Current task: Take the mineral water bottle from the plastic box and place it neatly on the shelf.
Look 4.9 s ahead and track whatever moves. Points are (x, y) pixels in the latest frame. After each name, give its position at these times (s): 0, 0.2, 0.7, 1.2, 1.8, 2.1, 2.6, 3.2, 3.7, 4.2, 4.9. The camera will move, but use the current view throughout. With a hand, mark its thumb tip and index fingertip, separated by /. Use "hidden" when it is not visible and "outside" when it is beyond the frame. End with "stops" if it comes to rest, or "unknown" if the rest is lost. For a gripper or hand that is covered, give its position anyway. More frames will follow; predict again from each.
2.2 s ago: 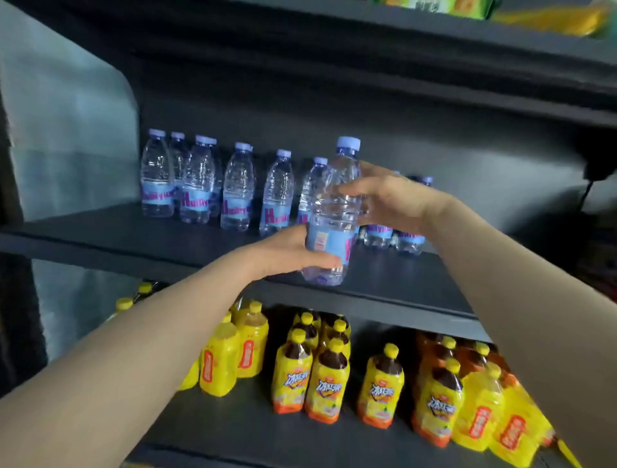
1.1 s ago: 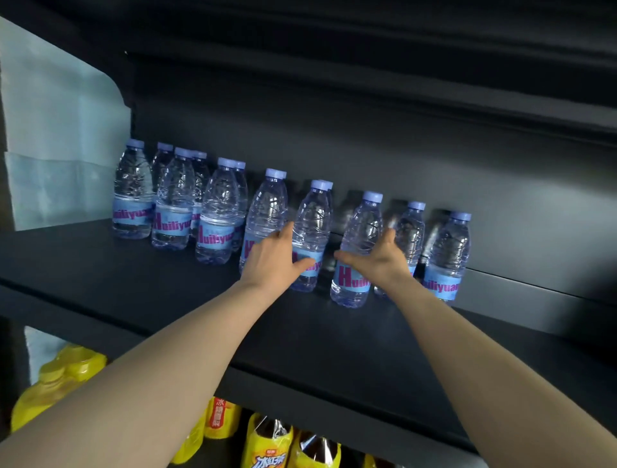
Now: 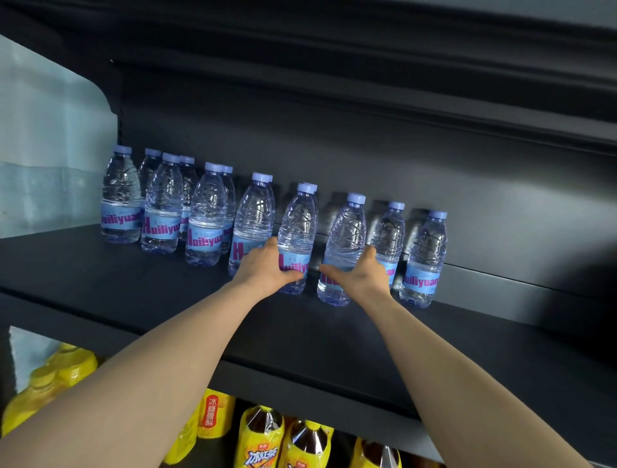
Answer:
clear water bottle with blue label: hidden hidden hidden outside outside outside outside outside outside outside (350, 265)
left hand: (303, 274)/(278, 247) (292, 271)/(270, 236) (213, 331)/(207, 282) outside outside outside outside outside outside outside (333, 396)/(346, 335)
right hand: (322, 265)/(360, 258) (335, 267)/(366, 255) (285, 350)/(315, 314) outside outside outside outside outside outside outside (331, 272)/(348, 239)

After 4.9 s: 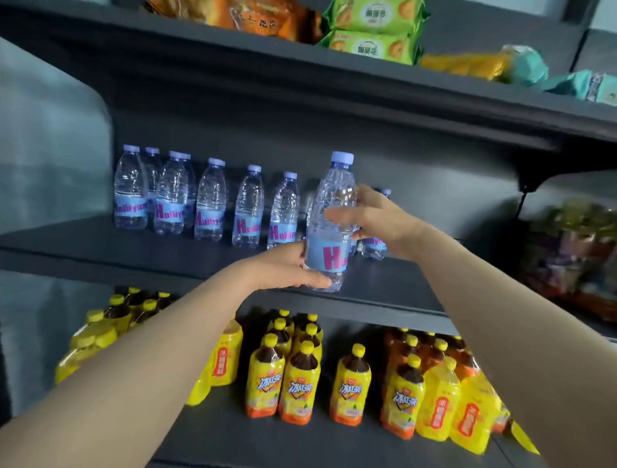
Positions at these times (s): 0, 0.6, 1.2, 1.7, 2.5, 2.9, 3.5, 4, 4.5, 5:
clear water bottle with blue label: (331, 223) (359, 229) stops
left hand: (332, 283)/(334, 258) (312, 233)/(305, 201) (327, 241)/(310, 220) (326, 240)/(309, 217) (290, 278)/(284, 249) (200, 465)/(203, 425) outside outside outside outside
right hand: (327, 215)/(333, 200) (353, 218)/(370, 205) (352, 216)/(370, 216) (354, 216)/(375, 214) (338, 275)/(360, 253) (271, 457)/(287, 429) outside outside outside outside

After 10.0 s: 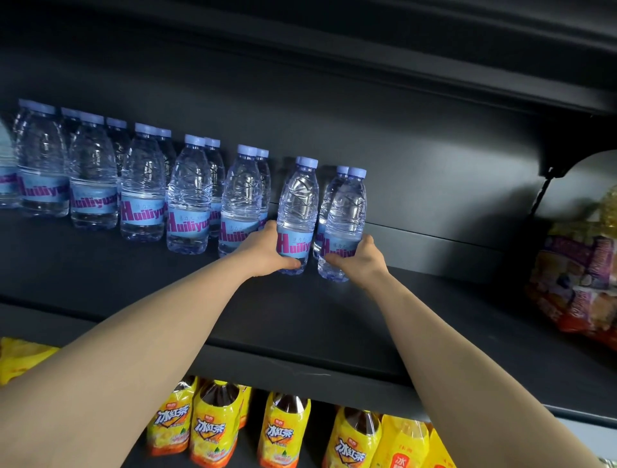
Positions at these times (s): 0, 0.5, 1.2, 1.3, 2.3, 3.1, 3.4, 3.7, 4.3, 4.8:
left hand: (300, 265)/(282, 233) (285, 262)/(270, 235) outside/(20, 416) outside outside outside outside outside outside outside
right hand: (327, 256)/(354, 246) (337, 262)/(363, 248) outside/(138, 452) outside outside outside outside outside outside outside

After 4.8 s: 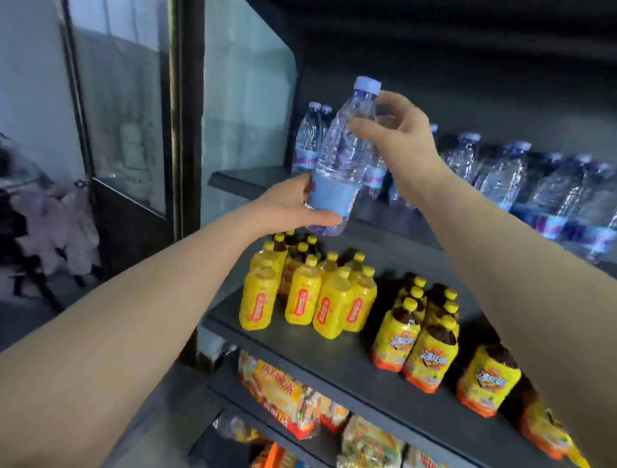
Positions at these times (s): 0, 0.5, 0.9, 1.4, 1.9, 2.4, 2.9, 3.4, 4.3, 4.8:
clear water bottle with blue label: (342, 159) (306, 126) (304, 133) (297, 143) stops
left hand: (341, 223)/(330, 191) (307, 170)/(293, 149) (274, 161)/(272, 148) (278, 175)/(277, 166) (279, 177)/(278, 171) (274, 174)/(274, 169) (268, 140)/(270, 128) (264, 228)/(263, 208) outside outside
right hand: (354, 127)/(364, 108) (287, 108)/(324, 102) (292, 120)/(320, 108) (289, 129)/(310, 122) (287, 114)/(310, 90) (293, 118)/(309, 97) (303, 134)/(314, 118) (304, 236)/(317, 215) outside outside

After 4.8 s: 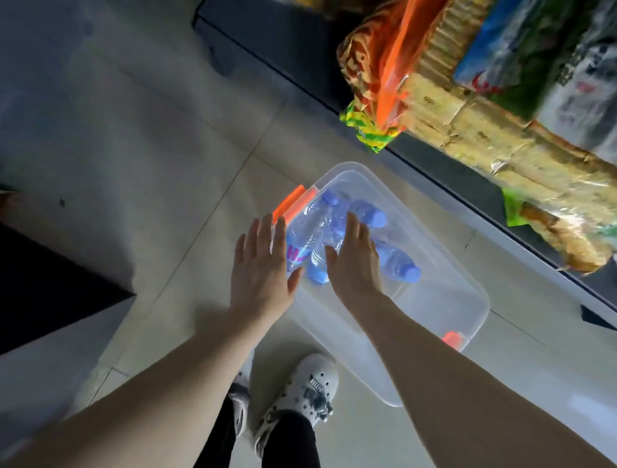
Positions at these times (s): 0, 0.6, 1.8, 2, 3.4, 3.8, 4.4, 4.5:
right hand: (330, 243)/(348, 212) (313, 256)/(330, 242) unknown

